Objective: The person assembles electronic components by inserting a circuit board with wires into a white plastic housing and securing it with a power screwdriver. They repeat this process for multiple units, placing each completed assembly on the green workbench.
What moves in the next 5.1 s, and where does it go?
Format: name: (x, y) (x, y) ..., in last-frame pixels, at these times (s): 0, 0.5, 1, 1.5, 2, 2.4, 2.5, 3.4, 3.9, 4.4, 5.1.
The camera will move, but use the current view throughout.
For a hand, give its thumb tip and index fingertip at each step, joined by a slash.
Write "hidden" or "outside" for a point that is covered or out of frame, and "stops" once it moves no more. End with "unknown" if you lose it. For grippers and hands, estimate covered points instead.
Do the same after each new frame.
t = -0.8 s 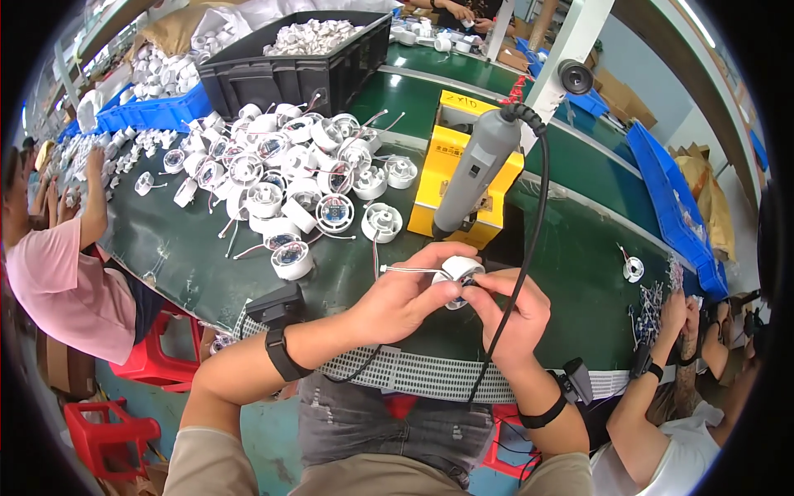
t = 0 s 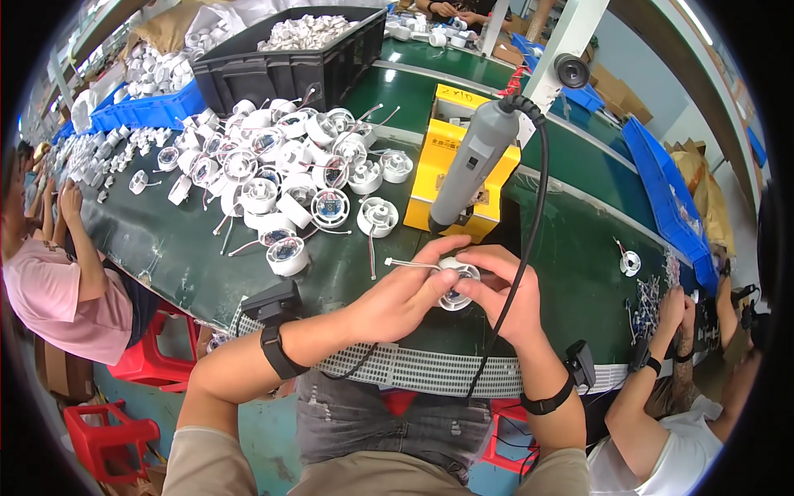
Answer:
white round housing with circuit board and wires: (455, 285) (431, 280) (435, 274) (439, 273) (437, 275) (437, 273) (440, 270) hidden hidden hidden hidden
gray power screwdriver: (473, 162) (479, 163) (546, 134) (549, 152) (532, 202) (520, 205) (516, 213) (524, 213) (513, 203) (523, 203) (496, 159)
white round housing with wires: (377, 217) (377, 217) (377, 217) (377, 217) (377, 217) (377, 217) (377, 217) (344, 213) (282, 201) hidden hidden
left hand: (453, 279)/(465, 268) (434, 281)/(438, 260) (437, 266)/(444, 257) (440, 265)/(448, 257) (439, 265)/(447, 259) (439, 265)/(449, 257) (444, 263)/(451, 256) (347, 223)/(341, 190) (310, 190)/(317, 146) (375, 179)/(364, 158) (323, 210)/(336, 180)
right hand: (461, 288)/(461, 260) (443, 216)/(474, 166) (508, 131)/(526, 110) (507, 157)/(520, 136) (486, 214)/(499, 178) (474, 224)/(485, 190) (468, 229)/(479, 193) (472, 230)/(483, 197) (456, 232)/(471, 199) (456, 228)/(476, 200) (617, 243)/(636, 230)

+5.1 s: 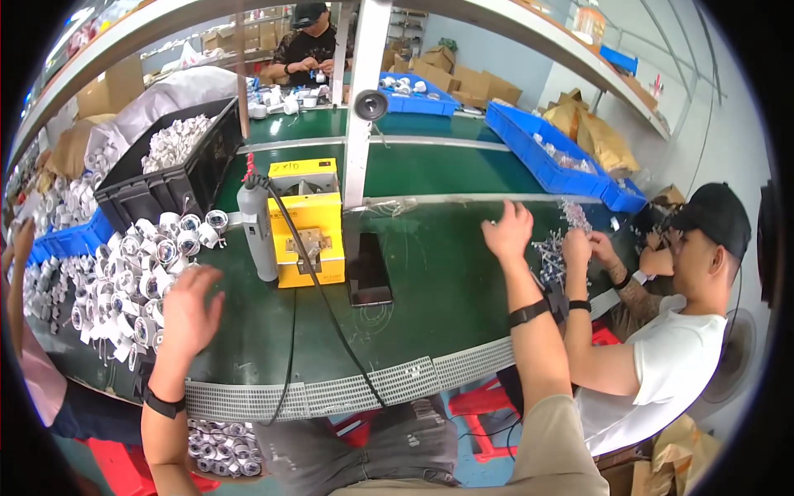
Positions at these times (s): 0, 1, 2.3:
left hand: (213, 299)/(212, 272) (309, 307)/(319, 277) (289, 282)/(324, 269)
right hand: (487, 222)/(502, 202) (336, 300)/(334, 257) (344, 311)/(355, 305)

